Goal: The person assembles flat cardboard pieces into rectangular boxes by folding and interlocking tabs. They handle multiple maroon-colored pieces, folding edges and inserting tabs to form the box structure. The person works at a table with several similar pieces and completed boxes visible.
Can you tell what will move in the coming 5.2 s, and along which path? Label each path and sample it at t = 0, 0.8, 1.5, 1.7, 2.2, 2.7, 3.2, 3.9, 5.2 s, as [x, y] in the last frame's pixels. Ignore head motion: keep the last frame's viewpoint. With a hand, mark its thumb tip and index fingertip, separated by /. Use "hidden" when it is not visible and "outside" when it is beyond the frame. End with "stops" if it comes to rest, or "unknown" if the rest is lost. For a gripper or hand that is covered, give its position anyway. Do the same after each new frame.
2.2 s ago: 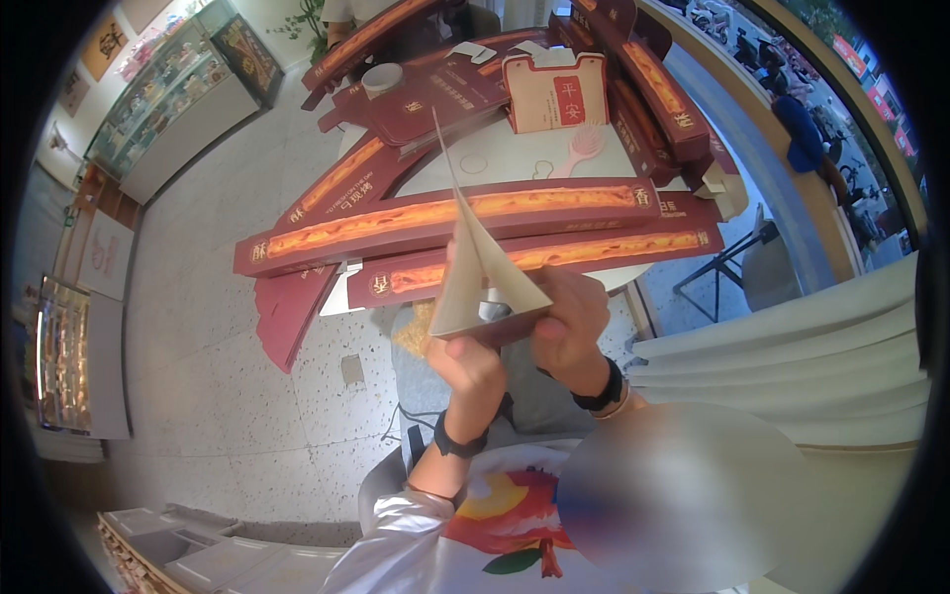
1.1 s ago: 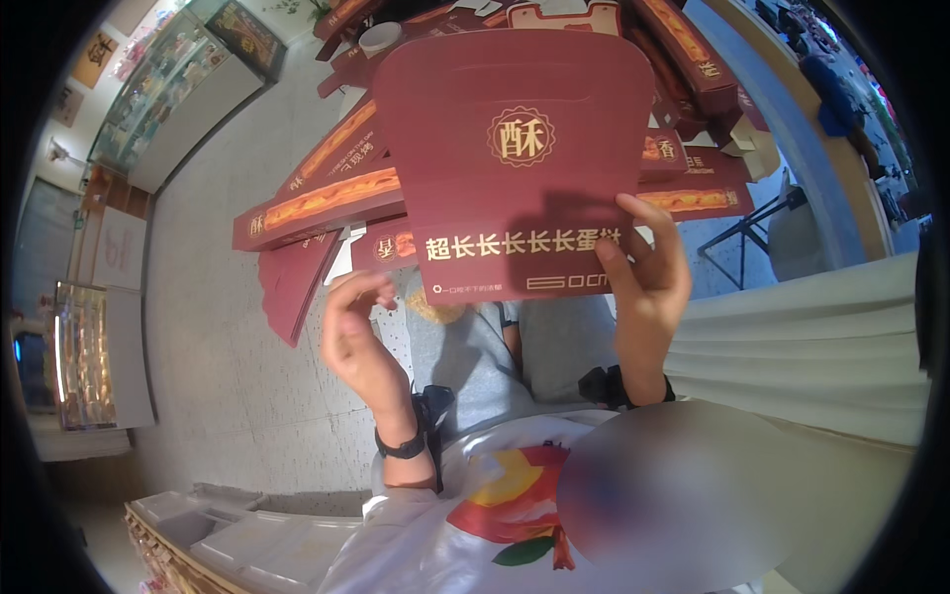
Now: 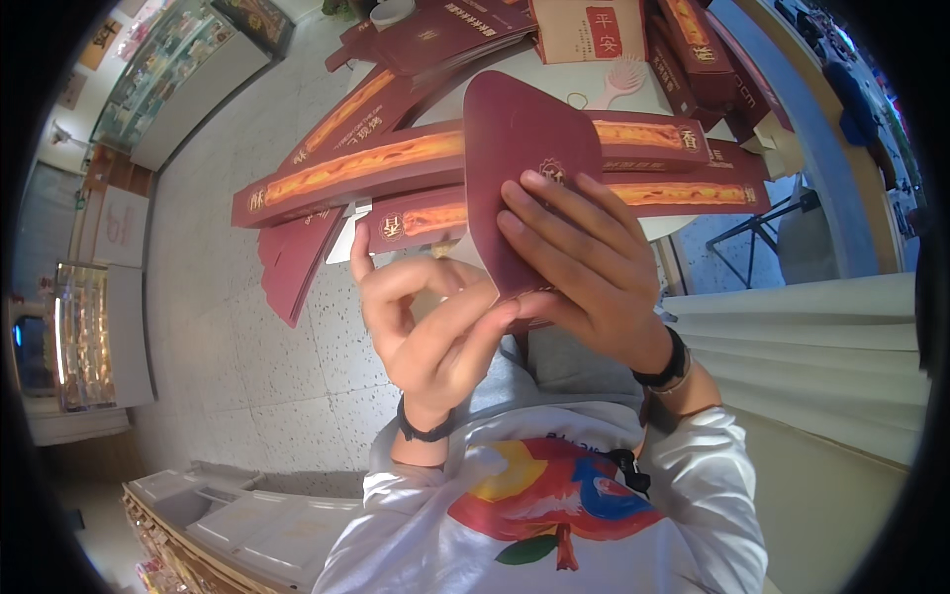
maroon cardboard handle sleeve: [527, 190] [485, 203] [486, 201] [494, 206] [483, 191] [496, 208] [496, 204] [487, 261] [501, 264]
left hand: [518, 304]/[494, 289] [406, 306]/[392, 288] [413, 308]/[400, 296] [433, 313]/[399, 302] [515, 310]/[479, 233] [498, 342]/[506, 281] [474, 336]/[491, 278] [485, 370]/[487, 339] [446, 330]/[469, 270]
right hand: [507, 314]/[503, 216] [581, 281]/[635, 183] [565, 283]/[560, 227] [577, 280]/[572, 244] [573, 289]/[569, 255] [565, 333]/[548, 306] [584, 331]/[556, 288] [554, 383]/[514, 360] [483, 387]/[501, 264]

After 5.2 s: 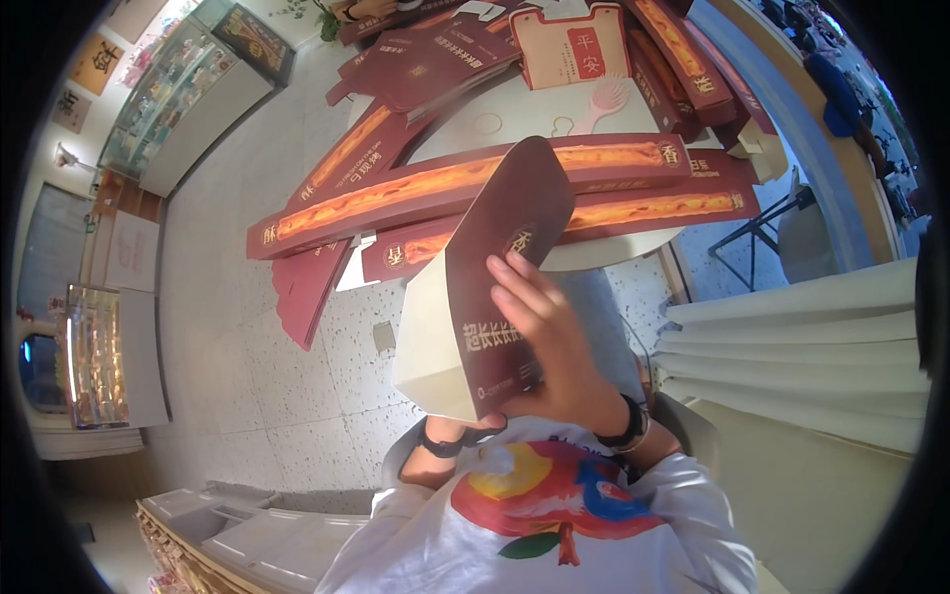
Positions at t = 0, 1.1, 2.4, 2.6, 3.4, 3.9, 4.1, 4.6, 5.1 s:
maroon cardboard handle sleeve: [490, 290] [496, 315] [537, 301] [530, 305] [456, 272] [430, 298] [417, 314] [411, 307] [440, 289]
left hand: [443, 350]/[464, 295] [382, 427]/[398, 299] [494, 386]/[484, 367] [511, 408]/[497, 387] [388, 324]/[395, 314] [436, 325]/[388, 308] [503, 328]/[472, 288] [501, 347]/[486, 311] [501, 328]/[484, 288]

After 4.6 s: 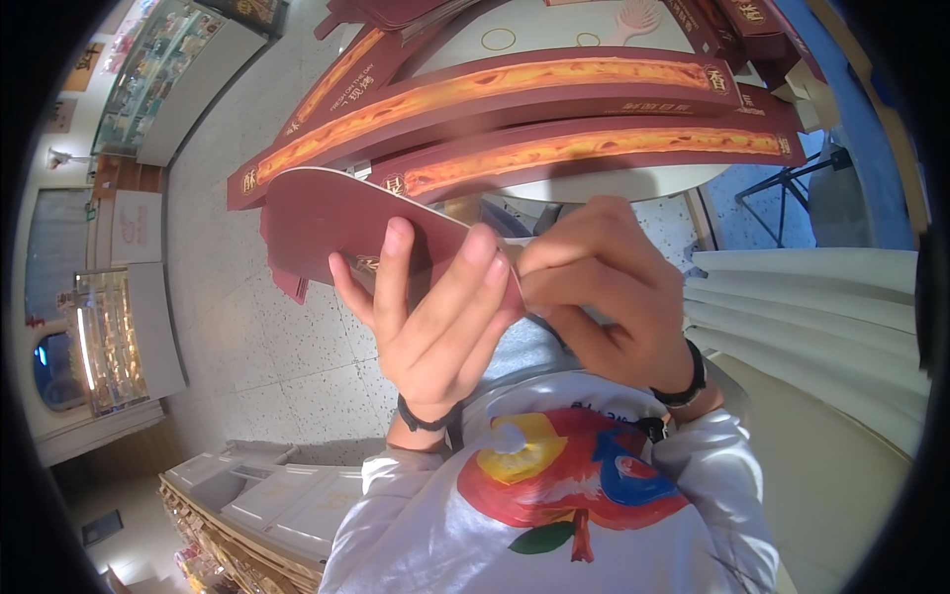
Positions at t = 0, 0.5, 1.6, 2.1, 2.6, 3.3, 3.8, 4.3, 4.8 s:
maroon cardboard handle sleeve: [401, 249] [440, 224] [489, 189] [493, 183] [485, 179] [512, 183] [500, 183] [538, 185] [528, 201]
left hand: [522, 298]/[502, 252] [522, 273]/[498, 221] [484, 290]/[443, 246] [497, 303]/[461, 267] [486, 307]/[458, 268] [497, 314]/[474, 277] [479, 294]/[462, 275] [527, 289]/[519, 265] [484, 286]/[477, 270]
right hand: [536, 297]/[534, 290] [554, 265]/[545, 246] [551, 276]/[545, 240] [542, 294]/[539, 241] [569, 289]/[561, 254] [577, 297]/[570, 264] [601, 270]/[599, 238] [553, 293]/[591, 257] [564, 286]/[602, 256]

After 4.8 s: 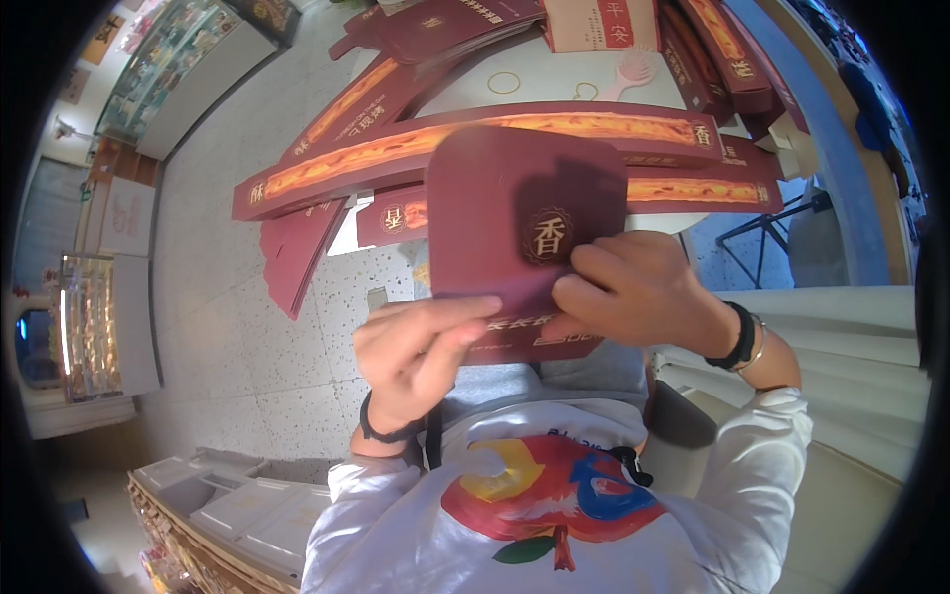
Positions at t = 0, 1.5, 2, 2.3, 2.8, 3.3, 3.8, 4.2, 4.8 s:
maroon cardboard handle sleeve: [522, 245] [573, 219] [539, 271] [504, 323] [507, 379] [510, 403] [505, 395] [541, 385] [540, 364]
left hand: [481, 318]/[474, 303] [585, 324]/[474, 154] [410, 349]/[445, 240] [309, 356]/[415, 222] [334, 467]/[437, 268] [363, 495]/[473, 306] [398, 490]/[462, 298] [554, 439]/[499, 309] [570, 423]/[528, 303]
right hand: [549, 322]/[584, 297] [559, 269]/[535, 214] [612, 232]/[643, 145] [602, 319]/[601, 292] [595, 378]/[566, 360] [572, 398]/[538, 385] [569, 409]/[551, 383] [616, 375]/[591, 342] [582, 366]/[576, 359]

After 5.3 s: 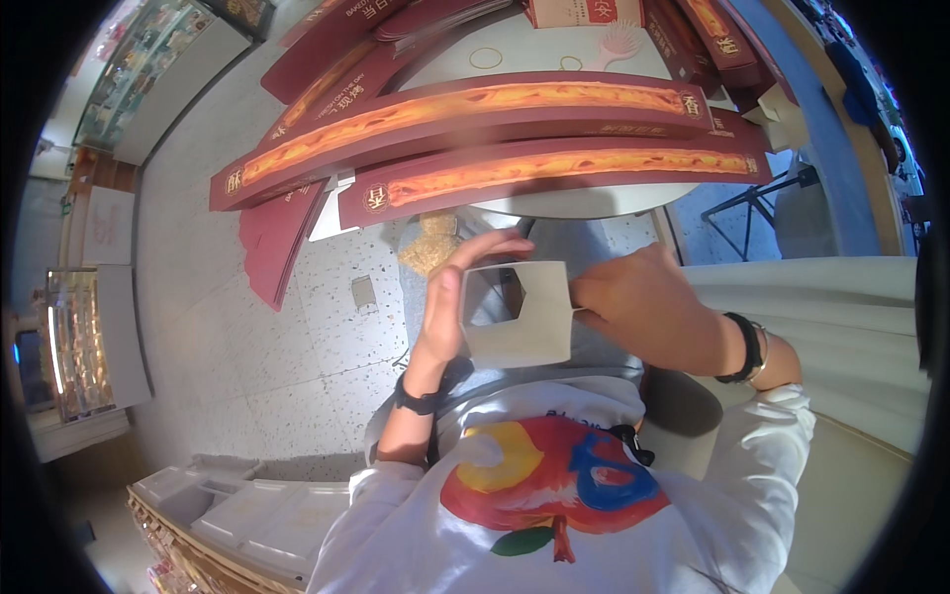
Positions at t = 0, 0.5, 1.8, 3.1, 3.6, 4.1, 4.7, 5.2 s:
maroon cardboard handle sleeve: [531, 312] [536, 323] [546, 280] [474, 248] [685, 327] [747, 294] [753, 244] [748, 219]
long maroon box with pastry picture: [460, 114] [460, 114] [460, 114] [460, 114] [460, 114] [483, 117] [436, 123] [426, 130]
left hand: [440, 269]/[507, 236] [483, 321]/[524, 265] [527, 265]/[506, 232] [491, 313]/[435, 257] [629, 346]/[688, 321] [504, 147]/[578, 75] [431, 121]/[489, 55] [430, 146]/[493, 78]
right hand: [592, 311]/[584, 308] [582, 316]/[586, 309] [531, 307]/[554, 210] [665, 217]/[566, 183] [745, 294]/[689, 237] [794, 282]/[773, 243] [792, 268]/[783, 241] [792, 244]/[776, 216]

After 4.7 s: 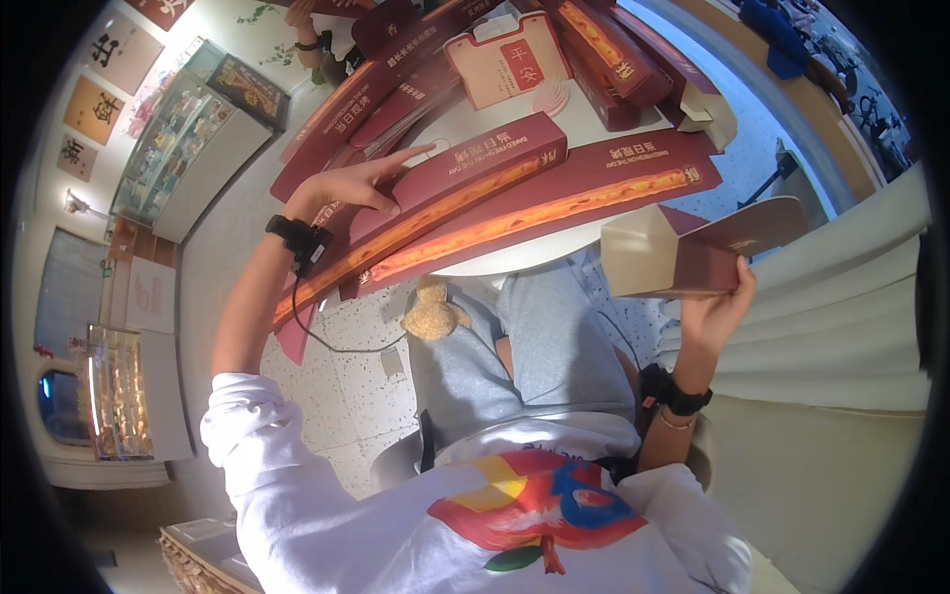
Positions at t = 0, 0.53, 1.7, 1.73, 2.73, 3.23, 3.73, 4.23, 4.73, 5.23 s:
maroon cardboard handle sleeve: [698, 252] [688, 230] [704, 246] [703, 244] [655, 178] [661, 172] [656, 215] [651, 219] [642, 229] [638, 223]
long maroon box with pastry picture: [416, 208] [405, 216] [429, 301] [427, 300] [422, 227] [420, 233] [387, 243] [375, 248] [372, 243] [381, 244]
left hand: [392, 212]/[431, 149] [391, 232]/[430, 170] [357, 325]/[409, 266] [356, 324]/[408, 266] [412, 241]/[400, 183] [532, 221]/[521, 162] [464, 268]/[496, 199] [468, 277]/[522, 233] [482, 275]/[522, 211] [512, 280]/[526, 226]
right hand: [745, 263]/[731, 239] [738, 238]/[719, 217] [764, 245]/[733, 183] [763, 243]/[732, 182] [694, 184]/[691, 164] [704, 178]/[697, 164] [716, 209]/[703, 175] [708, 217]/[699, 182] [703, 228]/[690, 194] [701, 218]/[685, 190]

